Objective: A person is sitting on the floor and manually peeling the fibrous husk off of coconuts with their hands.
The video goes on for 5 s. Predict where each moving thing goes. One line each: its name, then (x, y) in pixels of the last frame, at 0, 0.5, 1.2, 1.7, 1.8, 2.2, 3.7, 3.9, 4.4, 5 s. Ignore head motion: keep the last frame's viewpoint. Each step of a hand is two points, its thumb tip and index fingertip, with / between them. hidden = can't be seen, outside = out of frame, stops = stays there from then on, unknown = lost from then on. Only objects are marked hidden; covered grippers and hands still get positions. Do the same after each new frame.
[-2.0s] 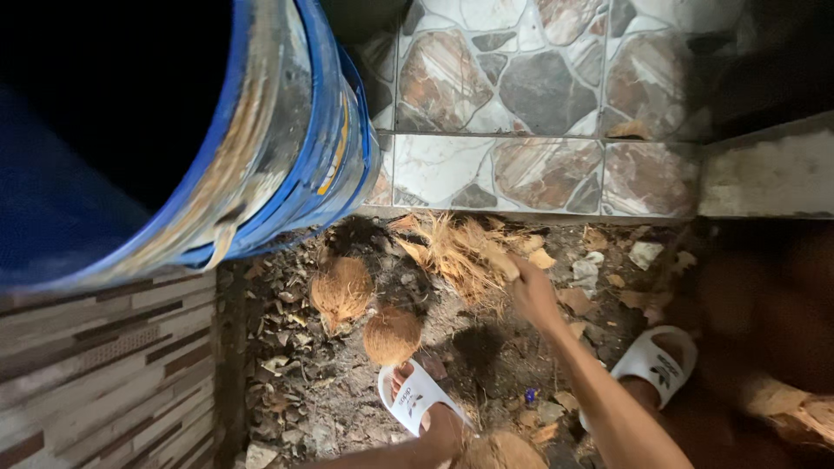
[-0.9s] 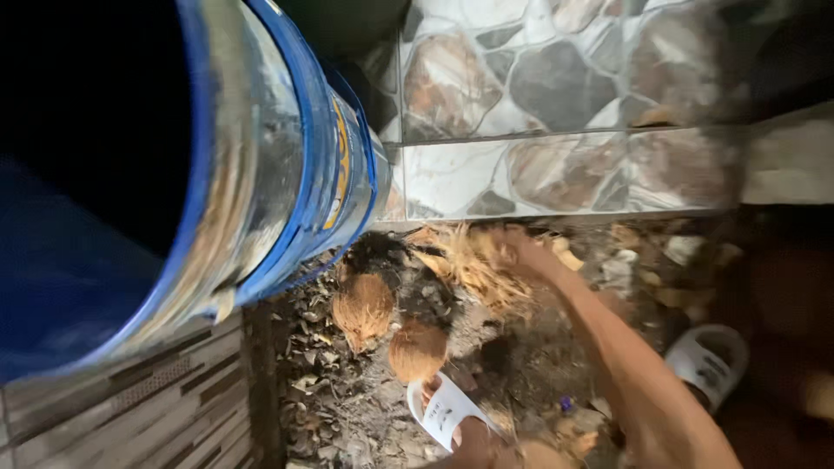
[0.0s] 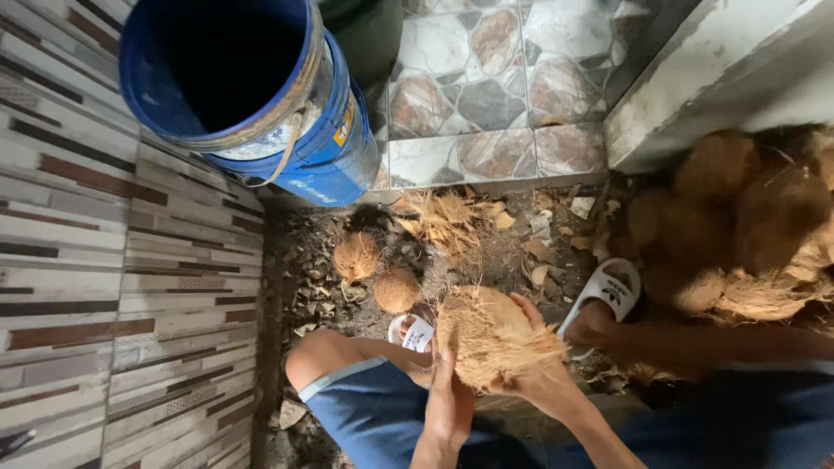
pale, partly husked coconut: (485, 336) (504, 356) (508, 389) (510, 391) (508, 393) (508, 369) (526, 384) (524, 377) (517, 375) (520, 365)
tuft of husk fibers: hidden hidden hidden hidden hidden (552, 403) (554, 439) (567, 421) (582, 387) (599, 353)
left hand: (449, 353)/(452, 322) (457, 394)/(459, 339) (472, 381)/(502, 359) (481, 379)/(501, 367) (482, 382)/(499, 368) (476, 371)/(478, 343) (508, 384)/(504, 341) (511, 379)/(508, 336) (503, 364)/(504, 338) (501, 372)/(479, 336)
right hand: (484, 389)/(510, 302) (522, 385)/(550, 372) (544, 424)/(521, 390) (542, 405)/(528, 410) (534, 408)/(521, 408) (561, 388)/(545, 394) (546, 419)/(532, 436) (566, 395)/(548, 409) outside/(515, 384) (576, 345)/(573, 363)

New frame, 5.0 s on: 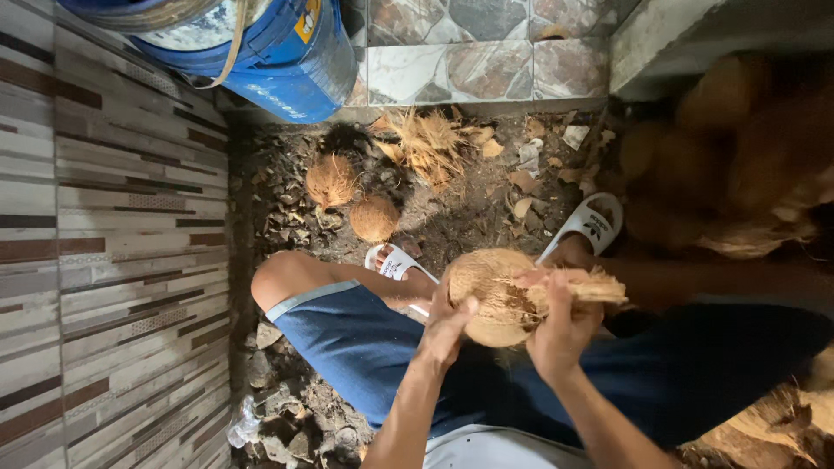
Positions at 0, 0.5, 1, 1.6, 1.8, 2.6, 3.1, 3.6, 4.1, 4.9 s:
pale, partly husked coconut: (494, 297) (492, 311) (479, 313) (493, 327) (497, 327) (500, 339) (491, 340) (484, 337) (480, 334) (471, 332)
tuft of husk fibers: (576, 287) (588, 292) (582, 272) (576, 253) (569, 265) (605, 236) (523, 240) (532, 236) (536, 230) (554, 236)
left hand: (474, 303)/(455, 268) (502, 305)/(470, 268) (480, 292)/(476, 268) (498, 321)/(487, 276) (485, 311)/(486, 282) (481, 319)/(492, 299) (473, 310)/(493, 287) (446, 310)/(471, 304) (454, 314)/(488, 278) (440, 308)/(462, 271)
right hand: (554, 278)/(549, 297) (587, 269)/(579, 333) (494, 345)/(496, 329) (554, 251)/(575, 289) (550, 259)/(546, 285) (581, 250)/(584, 280) (545, 271)/(519, 301) (575, 244)/(565, 283) (567, 255)/(546, 288) (568, 264)/(528, 286)

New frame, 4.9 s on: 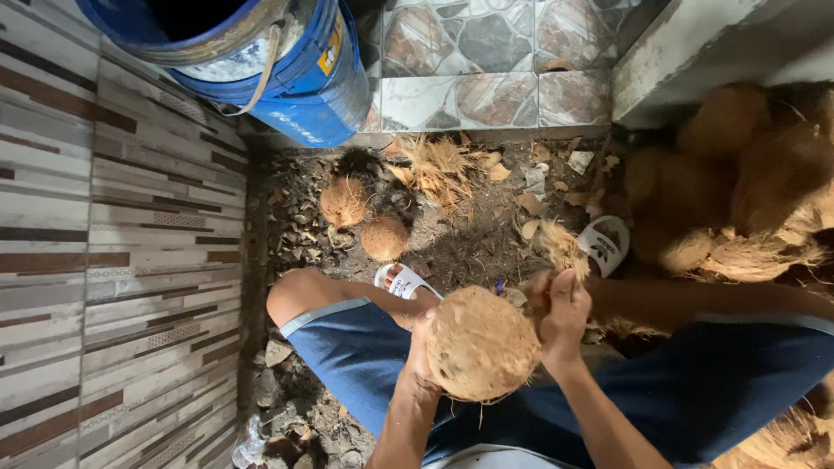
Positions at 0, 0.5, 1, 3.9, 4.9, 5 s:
pale, partly husked coconut: (481, 344) (479, 332) (453, 313) (462, 299) (395, 235) (395, 227)
tuft of husk fibers: (562, 250) (587, 265) (504, 263) hidden hidden hidden
left hand: (450, 319)/(471, 285) (449, 312)/(465, 282) (418, 295)/(431, 269) (424, 287)/(461, 287) (388, 225)/(375, 218) (389, 212)/(375, 216)
right hand: (576, 278)/(536, 299) (540, 279)/(545, 314) (514, 293)/(528, 319) (457, 200)/(447, 189) (401, 252)/(430, 219) (398, 242)/(428, 220)

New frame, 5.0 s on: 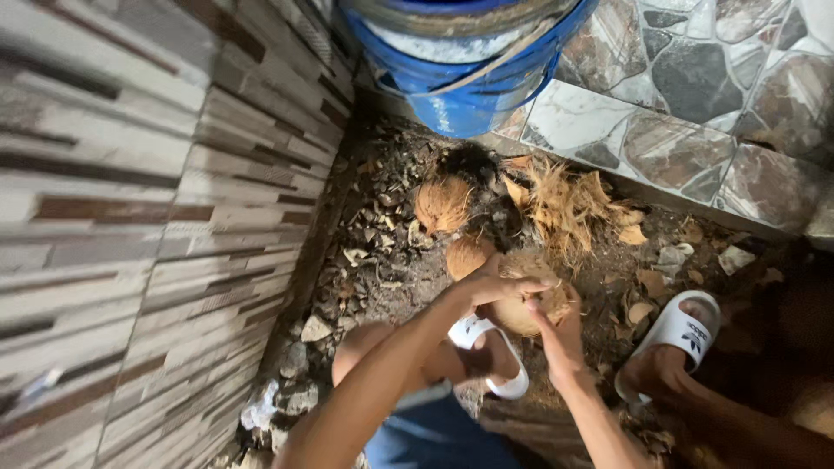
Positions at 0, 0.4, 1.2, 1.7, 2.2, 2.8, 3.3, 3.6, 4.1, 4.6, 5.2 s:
pale, partly husked coconut: (526, 292) (515, 217) (503, 216) (511, 218) stops
left hand: (550, 295)/(499, 260) (531, 232)/(509, 203) (520, 228)/(500, 200) (515, 271)/(481, 250) (563, 305)/(552, 298) (577, 321)/(564, 308) (705, 319)/(682, 305) outside/(815, 300) outside outside outside
right hand: (528, 315)/(559, 287) (499, 231)/(544, 220) (508, 231)/(522, 233) (521, 322)/(546, 300) (575, 351)/(576, 320) (653, 349)/(647, 317) (797, 307)/(805, 300) outside outside outside outside

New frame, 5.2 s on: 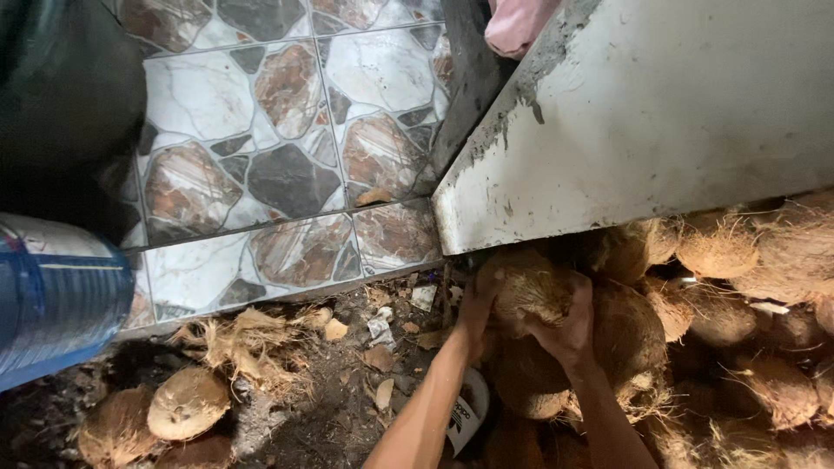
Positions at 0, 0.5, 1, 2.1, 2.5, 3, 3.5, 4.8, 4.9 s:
brown hairy coconut: (524, 289) (483, 325) (476, 334) outside outside outside outside outside outside
left hand: (509, 268)/(484, 274) (470, 312)/(443, 305) (466, 327)/(435, 323) outside outside outside outside outside outside
right hand: (527, 314)/(565, 280) (496, 356)/(520, 313) (490, 363)/(511, 327) outside outside outside outside outside outside

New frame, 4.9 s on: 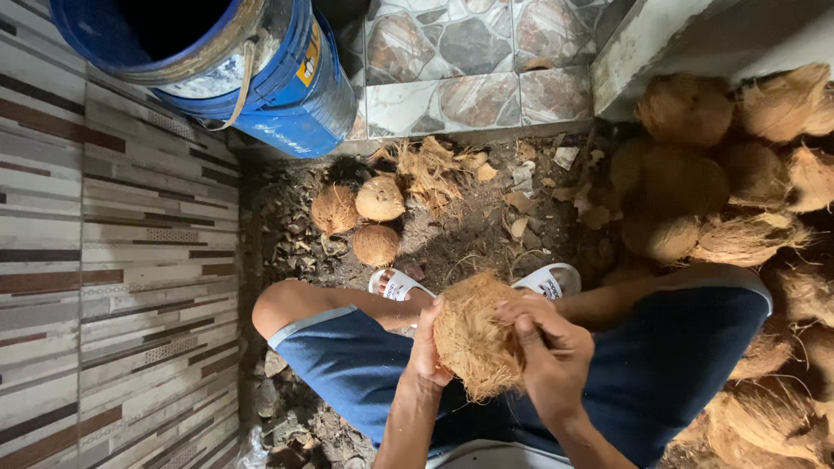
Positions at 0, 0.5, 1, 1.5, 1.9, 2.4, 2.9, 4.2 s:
left hand: (442, 307)/(470, 300) (440, 309)/(467, 298) (438, 316)/(463, 303) (442, 310)/(471, 298) (441, 312)/(468, 298) (446, 308)/(481, 294) (447, 312)/(483, 297) (439, 324)/(479, 304)
right hand: (519, 320)/(504, 323) (516, 334)/(499, 311) (533, 312)/(515, 330) (541, 299)/(531, 322) (532, 316)/(519, 338) (557, 312)/(559, 333) (532, 330)/(508, 337) (524, 314)/(510, 333)

